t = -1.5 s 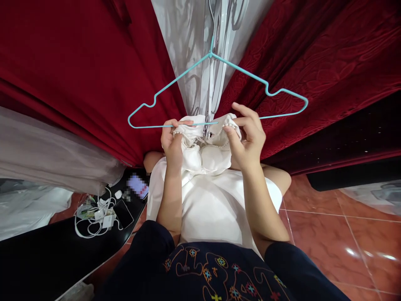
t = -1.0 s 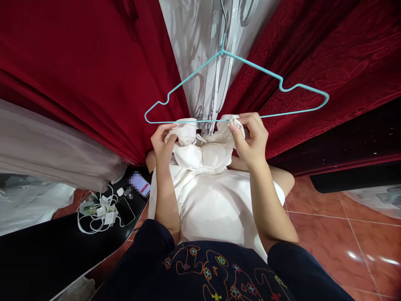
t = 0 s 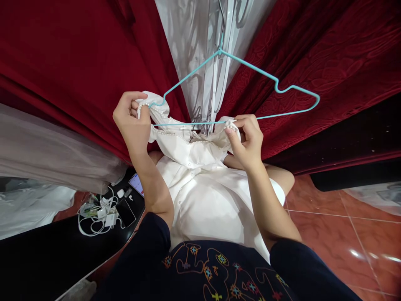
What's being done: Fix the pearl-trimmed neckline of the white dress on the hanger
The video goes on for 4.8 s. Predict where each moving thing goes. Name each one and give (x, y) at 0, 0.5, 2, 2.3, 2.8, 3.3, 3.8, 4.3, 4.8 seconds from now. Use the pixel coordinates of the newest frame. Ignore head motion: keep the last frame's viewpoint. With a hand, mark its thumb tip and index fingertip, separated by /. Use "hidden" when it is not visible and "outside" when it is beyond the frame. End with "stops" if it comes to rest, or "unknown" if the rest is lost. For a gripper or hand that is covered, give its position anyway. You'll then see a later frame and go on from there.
light blue hanger: (220, 52) (219, 51) (216, 53) (215, 54) (211, 54) (215, 53) (212, 53) (217, 54) (219, 53)
left hand: (143, 110)/(149, 99) (164, 92)/(161, 93) (177, 118)/(188, 135) (174, 116)/(184, 134) (170, 114)/(180, 133) (169, 114)/(181, 133) (169, 114)/(180, 132) (177, 116)/(188, 131) (173, 118)/(170, 112)
right hand: (227, 130)/(229, 132) (222, 133)/(225, 134) (301, 109)/(297, 120) (316, 103)/(308, 114) (285, 96)/(286, 106) (289, 109)/(295, 116) (236, 115)/(249, 117) (216, 128)/(214, 128) (220, 125)/(221, 128)

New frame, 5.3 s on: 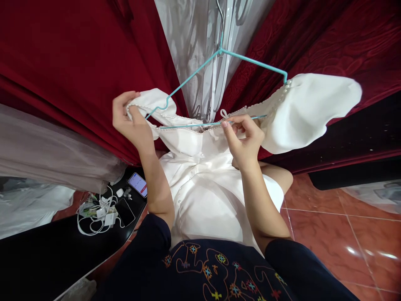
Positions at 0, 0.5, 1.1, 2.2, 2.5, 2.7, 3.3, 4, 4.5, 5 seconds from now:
white pearl-trimmed dress: (210, 177) (208, 180) (208, 179) (211, 180) (211, 184) (208, 184) (205, 184) (207, 182) stops
left hand: (133, 102)/(135, 97) (183, 134)/(181, 126) (176, 123)/(179, 124) (179, 124)/(181, 123) (180, 123)/(180, 122) (183, 126)/(181, 124) (131, 120)/(126, 121) (156, 98)/(148, 95) (191, 121)/(191, 122) (176, 120)/(178, 123)
right hand: (225, 124)/(224, 125) (217, 124)/(217, 124) (241, 112)/(262, 92) (275, 120)/(271, 119) (231, 129)/(227, 116) (223, 127)/(218, 121) (234, 124)/(228, 122) (231, 125)/(226, 124) (230, 126)/(227, 124) (282, 126)/(294, 121)

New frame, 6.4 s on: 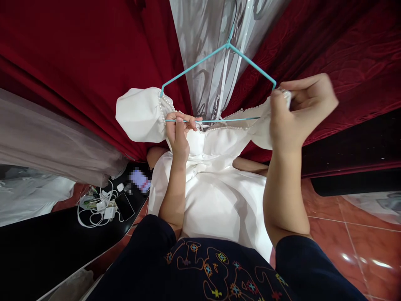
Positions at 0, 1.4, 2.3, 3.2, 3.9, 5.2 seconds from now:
light blue hanger: (228, 45) (229, 46) (235, 46) (233, 44) (232, 44) (238, 46)
left hand: (179, 115)/(183, 120) (189, 122)/(194, 126) (136, 107)/(140, 102) (190, 125)/(196, 125) (187, 126)/(194, 126) (181, 130)/(177, 128)
right hand: (277, 91)/(279, 92) (223, 118)/(224, 127) (230, 122)/(231, 128) (241, 118)/(243, 113) (303, 84)/(299, 84) (243, 122)/(240, 123)

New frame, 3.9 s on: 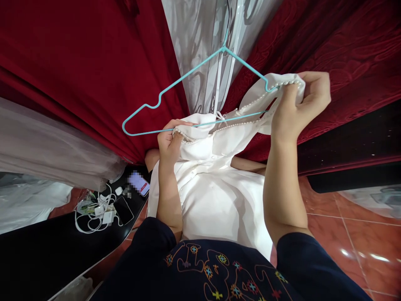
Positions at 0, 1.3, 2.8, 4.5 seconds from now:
white pearl-trimmed dress: (214, 177) (210, 184) (208, 184) (212, 176)
left hand: (183, 128)/(190, 128) (177, 133)/(174, 131) (177, 97)/(172, 100) (163, 109)/(176, 129)
right hand: (294, 85)/(289, 85) (237, 123)/(235, 124) (230, 126)/(230, 126) (308, 94)/(312, 98)

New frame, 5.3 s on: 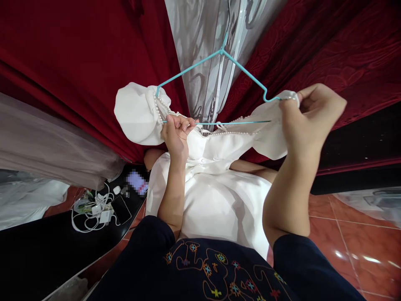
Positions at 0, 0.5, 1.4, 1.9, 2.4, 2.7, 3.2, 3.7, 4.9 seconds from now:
left hand: (164, 107)/(177, 128) (167, 108)/(178, 128) (184, 118)/(180, 115) (146, 108)/(150, 97) (149, 97)/(156, 99) (150, 99)/(153, 105) (184, 128)/(181, 115) (185, 121)/(182, 120) (183, 120)/(179, 120)
right hand: (283, 101)/(288, 107) (246, 108)/(254, 110) (219, 124)/(223, 126) (220, 123)/(224, 126) (223, 123)/(228, 128) (223, 123)/(229, 128) (216, 122)/(221, 126) (235, 115)/(248, 108) (287, 128)/(277, 129)

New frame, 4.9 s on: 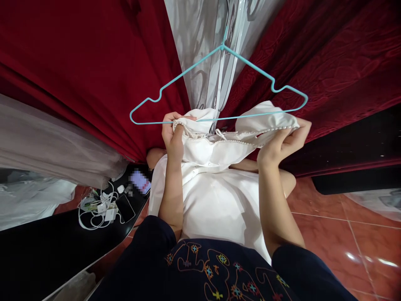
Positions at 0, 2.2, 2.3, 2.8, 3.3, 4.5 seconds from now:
left hand: (183, 119)/(179, 120) (178, 108)/(179, 117) (190, 118)/(194, 130) (177, 111)/(185, 123) (172, 112)/(179, 123) (192, 125)/(196, 130)
right hand: (292, 125)/(282, 126) (241, 121)/(236, 122) (240, 121)/(235, 123) (242, 137)/(247, 129) unknown

